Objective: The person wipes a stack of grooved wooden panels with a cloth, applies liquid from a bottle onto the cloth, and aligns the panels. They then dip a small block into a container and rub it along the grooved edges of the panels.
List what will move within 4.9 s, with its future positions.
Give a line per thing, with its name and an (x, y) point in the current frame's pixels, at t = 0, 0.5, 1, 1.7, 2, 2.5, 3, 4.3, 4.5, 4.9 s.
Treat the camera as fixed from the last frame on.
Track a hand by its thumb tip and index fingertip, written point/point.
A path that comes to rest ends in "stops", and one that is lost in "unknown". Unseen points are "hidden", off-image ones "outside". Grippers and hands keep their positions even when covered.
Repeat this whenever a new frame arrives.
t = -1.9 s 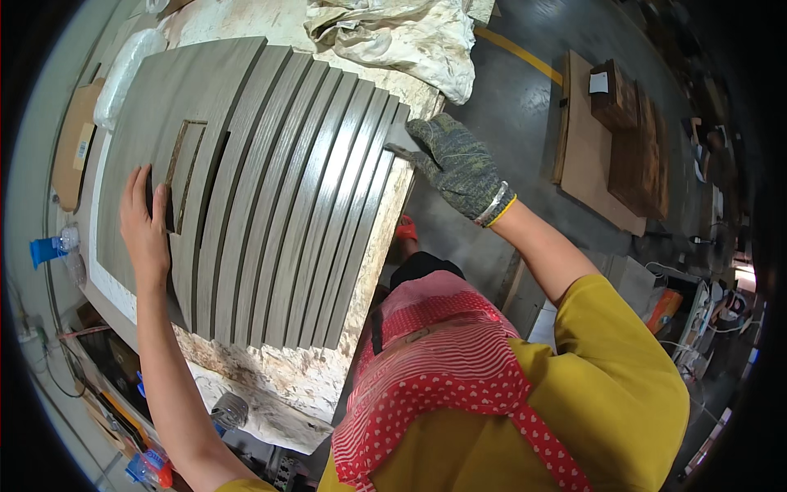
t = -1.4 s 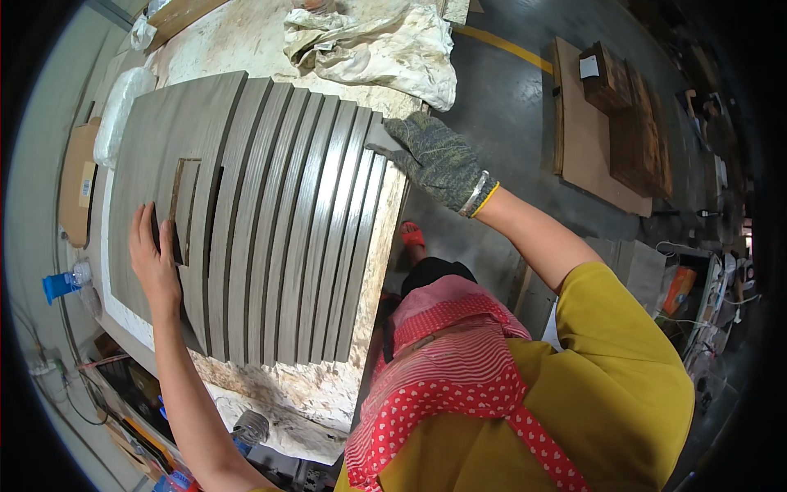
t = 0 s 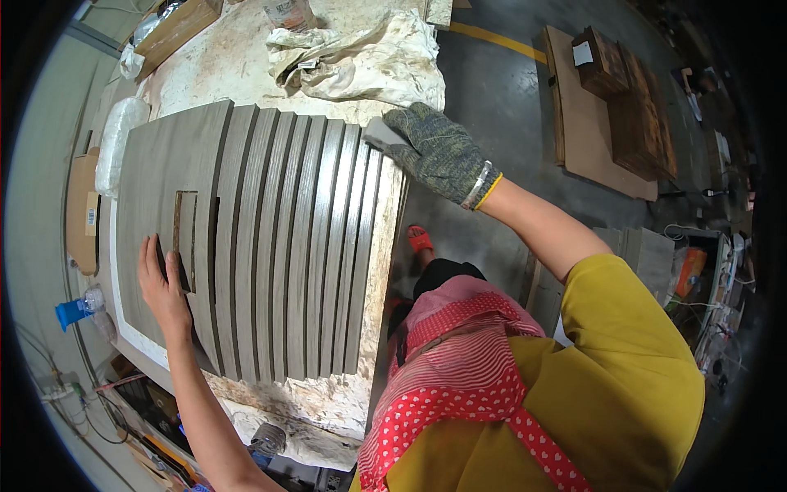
small gray sanding block: (382, 134) (383, 168) (375, 235) (373, 232) (368, 219) (364, 289) (362, 234) (364, 245) stops
right hand: (391, 149)/(395, 118) (384, 182)/(384, 156) (390, 241)/(375, 215) (388, 245)/(379, 216) (388, 240)/(379, 203) (383, 300)/(364, 272) (385, 251)/(374, 221) (388, 261)/(374, 227) stops

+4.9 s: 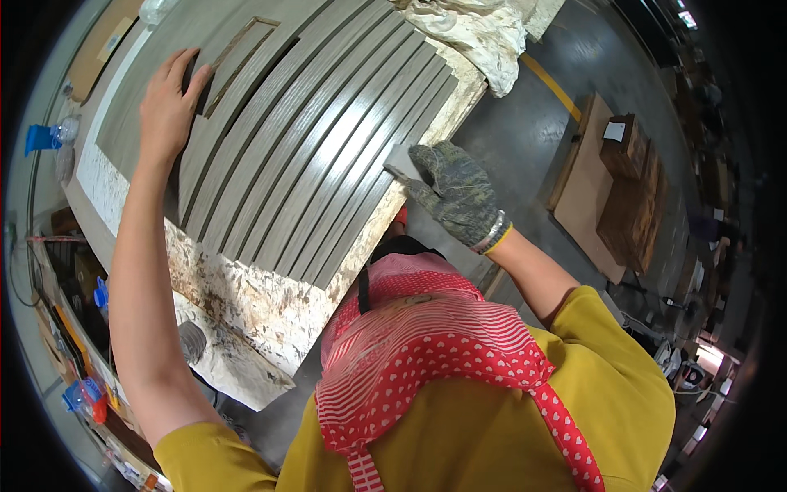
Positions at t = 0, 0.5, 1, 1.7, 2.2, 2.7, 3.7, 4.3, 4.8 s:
small gray sanding block: (401, 162) (364, 222) (352, 232) (384, 184) (423, 126) (410, 144) (410, 147) (414, 158) (391, 168)
left hand: (204, 66)/(191, 48) (198, 96)/(189, 72) (198, 95)/(189, 72) (191, 101)/(183, 79) stops
right hand: (417, 184)/(420, 150) (388, 240)/(381, 203) (369, 250)/(363, 218) (400, 204)/(396, 166) (427, 148)/(436, 116) (415, 151)/(424, 125) (412, 174)/(419, 145) (421, 174)/(428, 147) (401, 193)/(406, 157)

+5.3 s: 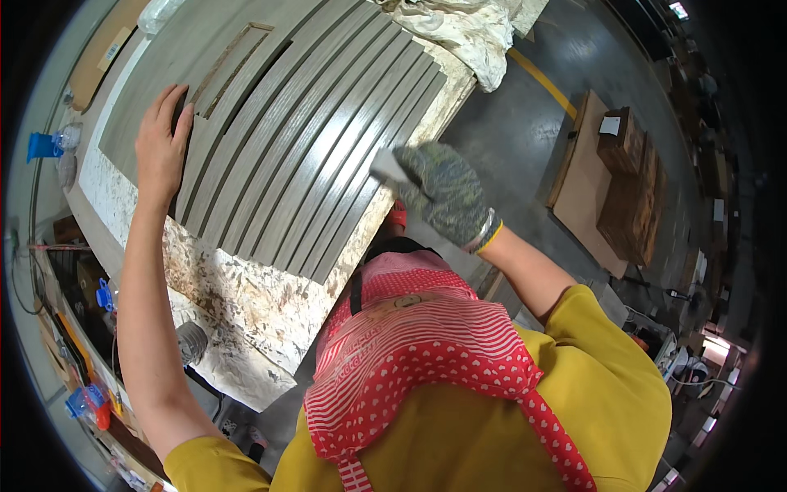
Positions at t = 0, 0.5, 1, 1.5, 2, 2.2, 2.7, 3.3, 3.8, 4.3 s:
small gray sanding block: (389, 166) (394, 166) (407, 136) (411, 139) (397, 145) (408, 150) (398, 197) (396, 171) (357, 222) (337, 239)
right hand: (401, 191)/(398, 156) (404, 179)/(412, 152) (419, 157)/(426, 125) (420, 156)/(425, 122) (412, 166)/(416, 132) (417, 174)/(420, 139) (411, 222)/(408, 184) (411, 192)/(408, 155) (372, 245)/(366, 213) (356, 263)/(350, 226)

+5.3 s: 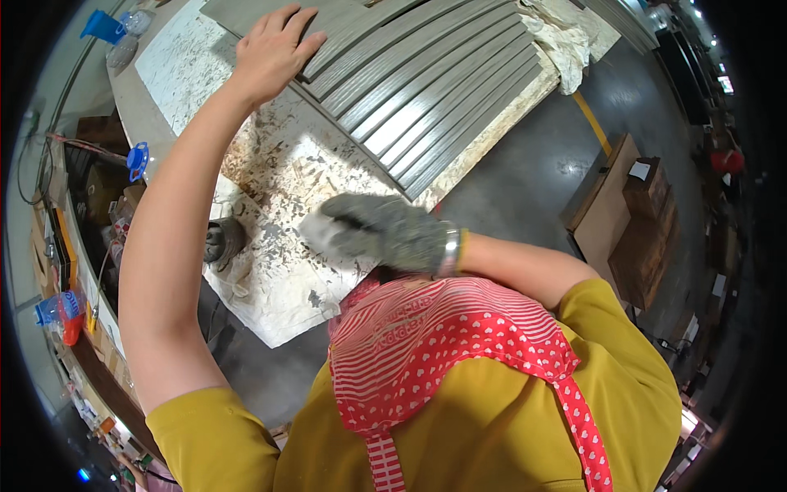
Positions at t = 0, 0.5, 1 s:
small gray sanding block: (318, 231) (251, 274) (276, 268)
left hand: (315, 37)/(307, 9) (308, 42)/(304, 17) (293, 12)/outside
right hand: (334, 250)/(328, 220) (290, 297)/(262, 276) (561, 36)/(581, 23)

